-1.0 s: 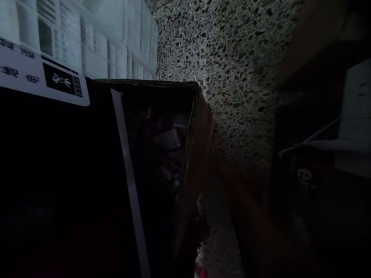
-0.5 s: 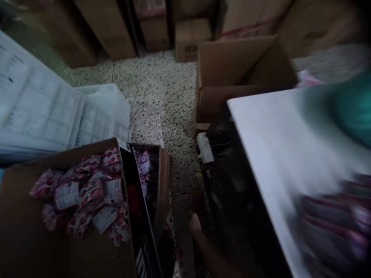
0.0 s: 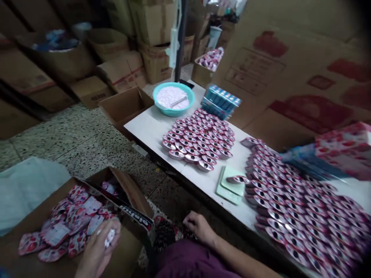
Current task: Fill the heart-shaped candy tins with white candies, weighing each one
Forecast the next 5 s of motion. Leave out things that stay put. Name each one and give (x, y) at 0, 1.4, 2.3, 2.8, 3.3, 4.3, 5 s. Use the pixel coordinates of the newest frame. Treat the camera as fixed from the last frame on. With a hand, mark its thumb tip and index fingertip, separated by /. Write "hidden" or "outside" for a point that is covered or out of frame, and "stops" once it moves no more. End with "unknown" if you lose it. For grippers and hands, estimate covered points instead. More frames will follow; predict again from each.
handful of white candies: (110, 238) (228, 179) (221, 158) (215, 152) (214, 151) (220, 163) (226, 165)
pink candy tin: (237, 180) (237, 180) (239, 178) (245, 131) (237, 129) stops
pink candy tin: (249, 142) (249, 142) (249, 142) (249, 141) (249, 139) (242, 138) (242, 138)
left hand: (121, 221)/(122, 231) (230, 170)/(230, 176) (223, 154)/(224, 156) (216, 148)/(216, 150) (215, 147)/(215, 149) (221, 159)/(224, 158) (229, 162)/(233, 162)
right hand: (190, 224)/(185, 224) (264, 180)/(259, 179) (250, 180)/(248, 174) (252, 131)/(253, 131) (255, 134)/(253, 134) (235, 165)/(232, 163) (234, 166)/(230, 165)

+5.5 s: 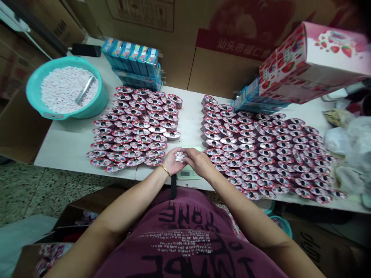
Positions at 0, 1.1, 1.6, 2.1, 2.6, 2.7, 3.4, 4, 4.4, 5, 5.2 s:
handful of white candies: (180, 157) (145, 171) (150, 169) (163, 164) (156, 181) (154, 184) (160, 183) (162, 182) (167, 176) (166, 178) (162, 181)
pink candy tin: (221, 168) (221, 168) (216, 165) (195, 157) (191, 156) stops
left hand: (183, 149)/(184, 150) (145, 163)/(145, 162) (152, 161)/(151, 162) (165, 156)/(166, 158) (161, 173)/(162, 173) (159, 176)/(160, 175) (162, 177)/(165, 175) (163, 176)/(167, 174) (169, 170)/(174, 169) (168, 171)/(173, 169) (166, 173)/(172, 171)
right hand: (186, 157)/(183, 151) (212, 114)/(212, 115) (219, 162)/(220, 161) (202, 163)/(201, 165) (163, 179)/(162, 178) (161, 180)/(160, 180) (171, 175)/(171, 172) (194, 155)/(193, 155) (196, 157)/(192, 155) (196, 161)/(191, 158) (169, 183)/(166, 178)

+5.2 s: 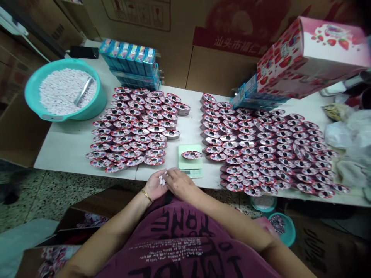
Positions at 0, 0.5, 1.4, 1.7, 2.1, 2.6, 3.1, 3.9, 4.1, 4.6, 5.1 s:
handful of white candies: (162, 180) (157, 184) (157, 185) (155, 184) (160, 180) (160, 177) (149, 175) (141, 173) (142, 172) (158, 164) (158, 175)
pink candy tin: (191, 154) (191, 154) (191, 154) (191, 154) (191, 154) (191, 154) (192, 155) (181, 116) stops
pink candy tin: (217, 157) (217, 157) (217, 157) (217, 157) (217, 157) (217, 157) (217, 157) (217, 157) (217, 157) (214, 159) (190, 157)
left hand: (167, 172)/(173, 169) (162, 176)/(166, 174) (163, 176)/(169, 172) (160, 177)/(165, 174) (163, 173)/(166, 171) (162, 171)/(167, 168) (151, 169)/(156, 165) (144, 168)/(146, 164) (145, 167)/(147, 163) (160, 158)/(165, 154) (160, 171)/(166, 165)

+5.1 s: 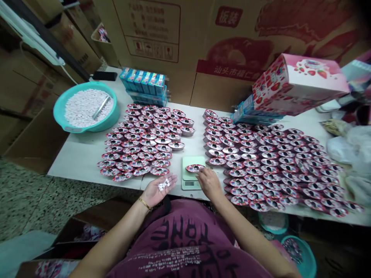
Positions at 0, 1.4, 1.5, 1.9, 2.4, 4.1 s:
handful of white candies: (164, 185) (173, 191) (173, 192) (163, 199) (165, 196) hidden
left hand: (167, 180)/(172, 175) (177, 188)/(183, 181) (176, 187)/(182, 181) (167, 191)/(169, 189) (171, 189)/(173, 188) (188, 168)/(189, 164)
right hand: (196, 177)/(194, 175) (199, 172)/(194, 171) (190, 182)/(186, 180) (169, 198)/(169, 197) (172, 196)/(169, 195) (232, 181)/(231, 181)

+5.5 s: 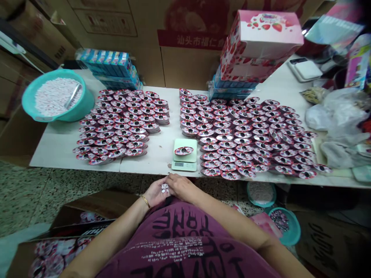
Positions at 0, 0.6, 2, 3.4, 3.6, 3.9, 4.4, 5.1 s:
handful of white candies: (165, 188) (167, 175) (167, 181) (165, 182) (165, 182) (159, 181) (146, 179) (127, 190)
pink candy tin: (184, 151) (184, 151) (184, 151) (184, 151) (184, 151) (184, 151) (183, 151) (154, 134)
left hand: (169, 178)/(173, 179) (170, 167)/(176, 167) (170, 170)/(173, 172) (169, 172)/(174, 173) (169, 171)/(176, 172) (162, 172)/(166, 171) (148, 174)/(149, 170) (128, 184)/(129, 180)
right hand: (169, 188)/(167, 185) (179, 166)/(176, 163) (172, 178)/(170, 179) (176, 173)/(173, 174) (184, 150)/(182, 150) (198, 148)/(194, 147) (190, 154)/(188, 143) (158, 136)/(155, 129)

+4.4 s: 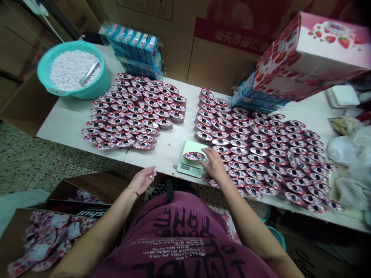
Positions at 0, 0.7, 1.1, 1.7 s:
handful of white candies: (151, 177) (130, 184) (145, 177) (167, 171)
pink candy tin: (194, 156) (166, 131) stops
pink candy tin: hidden hidden (215, 182) (194, 157)
left hand: (154, 172)/(155, 168) (132, 178)/(133, 173) (147, 171)/(150, 167) (167, 168)/(171, 165)
right hand: (202, 161)/(201, 150) (170, 135)/(169, 127) (218, 180)/(218, 175) (200, 163)/(199, 165)

